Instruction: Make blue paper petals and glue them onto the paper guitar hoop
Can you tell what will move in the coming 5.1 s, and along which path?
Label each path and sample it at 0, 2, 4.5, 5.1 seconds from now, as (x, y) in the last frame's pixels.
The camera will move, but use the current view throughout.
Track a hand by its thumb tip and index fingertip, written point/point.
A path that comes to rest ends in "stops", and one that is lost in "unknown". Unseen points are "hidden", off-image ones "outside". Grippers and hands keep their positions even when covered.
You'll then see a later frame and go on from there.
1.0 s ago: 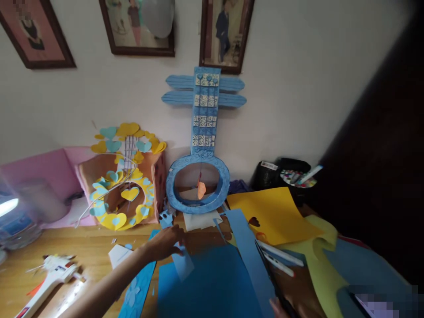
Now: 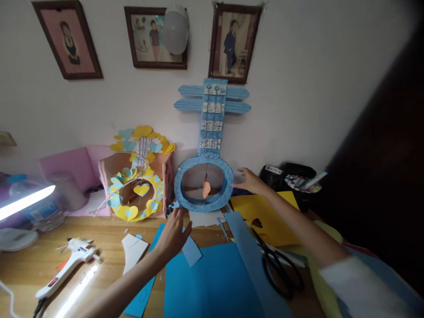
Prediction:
blue paper guitar: (207, 162) (218, 301) (206, 292) (209, 300)
white hot glue gun: (72, 261) (72, 261) (208, 277) (204, 277)
left hand: (191, 219)/(191, 212) (165, 294)/(168, 271) outside outside
right hand: (234, 179)/(235, 173) (250, 292)/(247, 287) (198, 283)/(204, 310) (201, 286)/outside

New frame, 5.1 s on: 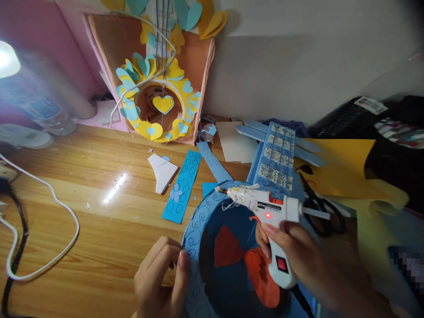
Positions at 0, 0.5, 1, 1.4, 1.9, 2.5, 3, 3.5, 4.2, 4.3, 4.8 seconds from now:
blue paper guitar: (248, 225) (251, 225) (262, 232) stops
white hot glue gun: (270, 216) (282, 220) (143, 208) (107, 176) stops
small blue paper petal: hidden hidden hidden (174, 195) (173, 199) (179, 189) (195, 180) (211, 203) (222, 234) (223, 236) (228, 235)
left hand: (181, 253)/(187, 271) (189, 269)/(195, 288) (128, 261)/(132, 248) (98, 193)/(98, 195) (97, 211)/(85, 195) (173, 194)/(178, 195) (196, 181)/(198, 189) (208, 200)/(213, 216) (214, 230)/(223, 247) (215, 233)/(225, 248) (222, 236)/(229, 247)
right hand: (261, 223)/(272, 254) (272, 233)/(274, 253) unknown

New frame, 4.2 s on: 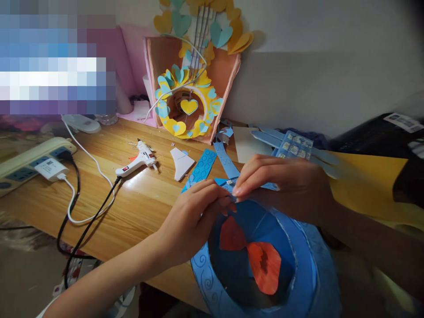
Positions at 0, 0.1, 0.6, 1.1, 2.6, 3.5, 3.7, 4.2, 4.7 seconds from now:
small blue paper petal: (233, 197) (233, 199) (238, 199) (242, 207) (239, 212) (240, 213) (244, 211) (246, 218) (247, 225)
left hand: (227, 198)/(232, 212) (227, 200)/(234, 213) (232, 204)/(236, 214) (235, 212)/(243, 217) (235, 202)/(235, 210) (240, 209)/(241, 221) (240, 207)/(236, 214) (237, 211)/(240, 217) (236, 222)/(238, 220)
right hand: (240, 194)/(238, 199) (240, 195)/(240, 201) (243, 195)/(241, 199) (243, 206)/(245, 204) (238, 209)/(248, 213) (245, 211)/(245, 218) (247, 210)/(247, 217) unknown

